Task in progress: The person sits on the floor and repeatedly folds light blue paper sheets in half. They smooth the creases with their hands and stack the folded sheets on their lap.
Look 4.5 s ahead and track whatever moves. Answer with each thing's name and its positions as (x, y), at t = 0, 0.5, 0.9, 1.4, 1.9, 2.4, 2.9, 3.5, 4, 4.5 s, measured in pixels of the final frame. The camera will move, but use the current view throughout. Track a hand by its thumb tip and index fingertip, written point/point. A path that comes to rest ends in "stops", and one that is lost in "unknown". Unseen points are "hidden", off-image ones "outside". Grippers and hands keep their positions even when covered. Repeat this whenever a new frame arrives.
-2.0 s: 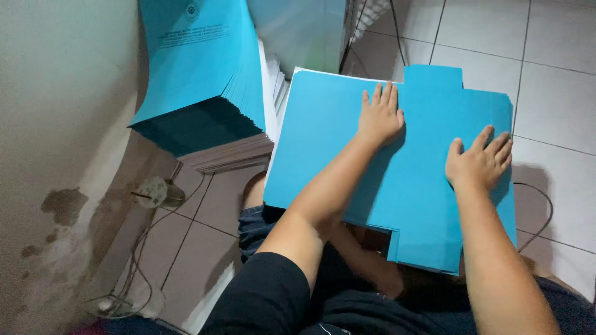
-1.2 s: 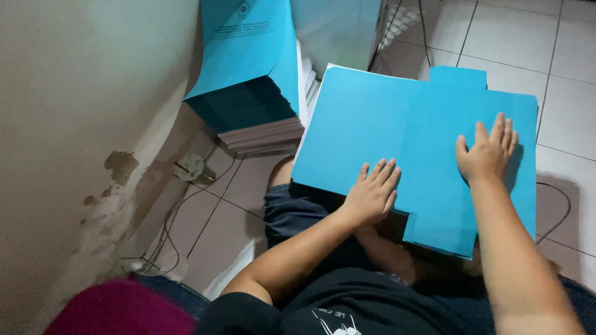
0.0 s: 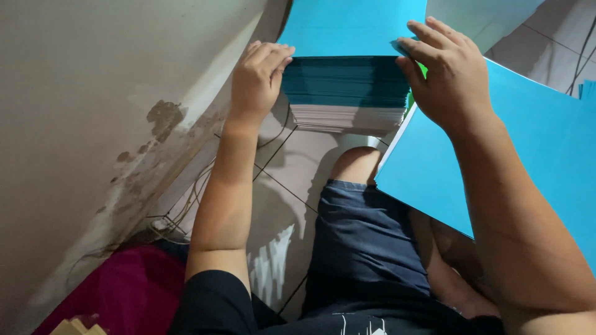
light blue printed paper folder: (352, 24) (358, 20) (420, 84) outside (584, 194) (587, 196) (575, 189) outside (563, 190) (527, 168)
left hand: (286, 56)/(294, 50) (272, 51)/(287, 55) (404, 195)/(405, 195) (515, 186)/(538, 185) (525, 195)/(535, 170) (523, 205)/(539, 175) (521, 207)/(533, 174) (501, 193)/(525, 174) (521, 180)/(537, 169) (460, 126)/(439, 117)
right hand: (400, 58)/(398, 42) (462, 21)/(435, 19) (516, 164)/(514, 133) outside outside outside outside outside (528, 205)/(529, 185) (501, 206)/(518, 182)

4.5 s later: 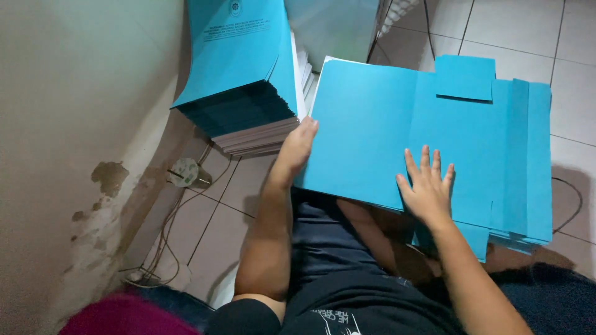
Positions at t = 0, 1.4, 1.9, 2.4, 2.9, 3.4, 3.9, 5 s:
left hand: (318, 121)/(315, 118) (417, 134)/(422, 114) (427, 140)/(427, 111) (427, 135)/(423, 106) (427, 135)/(425, 108) (427, 136)/(423, 108) (427, 135)/(424, 106) (424, 137)/(420, 108)
right hand: (397, 176)/(406, 152) (475, 173)/(503, 157) (497, 169)/(518, 151) (508, 156)/(519, 139) (507, 119)/(518, 102) (504, 152)/(518, 134) (508, 100)/(521, 84) (428, 232)/(444, 178)

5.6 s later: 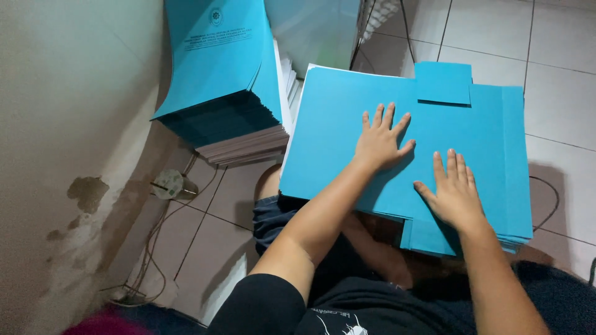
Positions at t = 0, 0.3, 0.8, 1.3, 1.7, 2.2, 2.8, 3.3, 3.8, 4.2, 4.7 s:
left hand: (415, 143)/(409, 116) (413, 143)/(409, 116) (412, 142)/(409, 115) (409, 138)/(401, 111) (408, 137)/(400, 110) (407, 143)/(402, 120) (422, 128)/(405, 101) (417, 130)/(411, 104) (393, 174)/(394, 148) (390, 177)/(389, 149) (393, 176)/(390, 145)
right hand: (415, 183)/(437, 157) (414, 124)/(438, 107) (422, 94)/(441, 78) (415, 89)/(434, 77) (462, 112)/(493, 100) (469, 155)/(501, 138) (470, 153)/(503, 136) (472, 154)/(505, 137) (469, 153)/(504, 139) (390, 124)/(395, 101) (427, 114)/(451, 97)

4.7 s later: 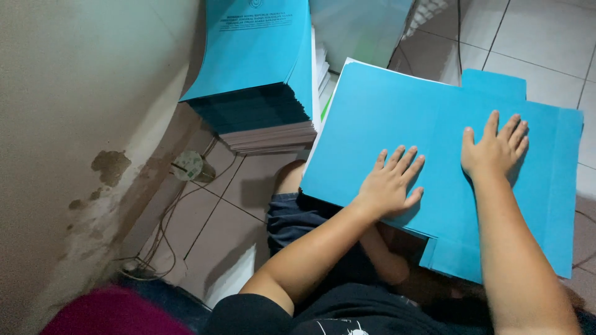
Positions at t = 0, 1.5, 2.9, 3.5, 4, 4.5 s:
left hand: (422, 190)/(424, 156) (423, 191)/(424, 157) (453, 103)/(452, 83) (423, 173)/(422, 143) (405, 182)/(402, 151) (402, 181)/(398, 150)
right hand: (469, 128)/(499, 111) (500, 167)/(536, 152) (497, 168)/(539, 151) (499, 167)/(539, 151) (421, 169)/(423, 145) (414, 112)/(430, 91)

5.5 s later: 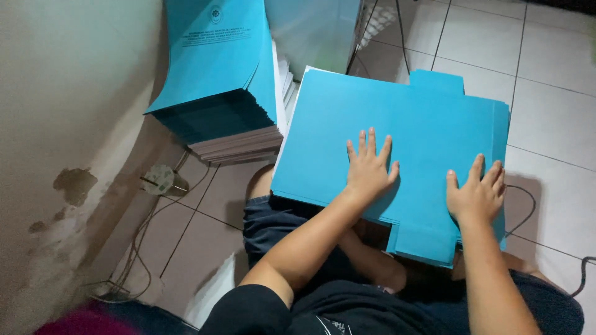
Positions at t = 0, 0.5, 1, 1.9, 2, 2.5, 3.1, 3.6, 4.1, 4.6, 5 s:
left hand: (397, 163)/(389, 135) (400, 166)/(389, 136) (400, 169)/(388, 137) (399, 164)/(384, 135) (398, 164)/(385, 136) (411, 112)/(396, 88) (403, 157)/(399, 129) (375, 177)/(368, 150) (375, 179)/(370, 152) (372, 178)/(368, 152) (365, 178)/(368, 156)
right hand: (452, 171)/(484, 156) (452, 167)/(485, 153) (411, 114)/(429, 94) (457, 154)/(486, 142) (456, 155)/(486, 143) (452, 154)/(484, 141) (455, 154)/(486, 142) (455, 155)/(486, 142) (380, 169)/(387, 143) (373, 135)/(384, 114) (374, 167)/(384, 144)

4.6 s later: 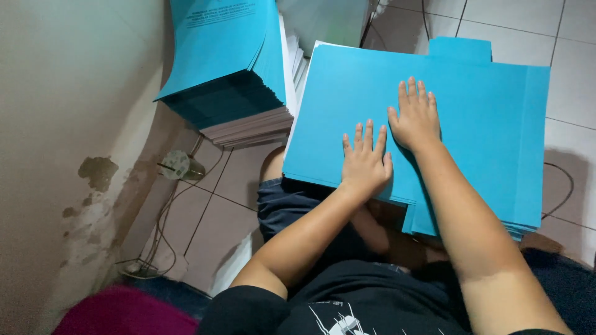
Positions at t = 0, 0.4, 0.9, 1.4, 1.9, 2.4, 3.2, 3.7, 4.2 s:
light blue printed paper folder: (218, 30) (218, 30) (218, 30) (217, 55) (272, 88) (484, 116) (275, 62) (408, 90) (511, 113)
light blue printed paper folder: hidden hidden hidden hidden hidden hidden hidden (206, 78) (216, 56)
left hand: (388, 155)/(383, 127) (381, 155)/(384, 132) (162, 104)/(156, 91) (152, 95)/(156, 89) (256, 185)/(266, 177) (387, 144)/(394, 131) (178, 86)/(178, 77) (159, 101)/(160, 93) (344, 152)/(349, 141)
right hand: (390, 109)/(402, 85) (390, 143)/(402, 118) (238, 106)/(224, 87) (219, 67)/(221, 74) (353, 121)/(352, 106) (529, 180)/(549, 151) (308, 53)/(309, 15) unknown

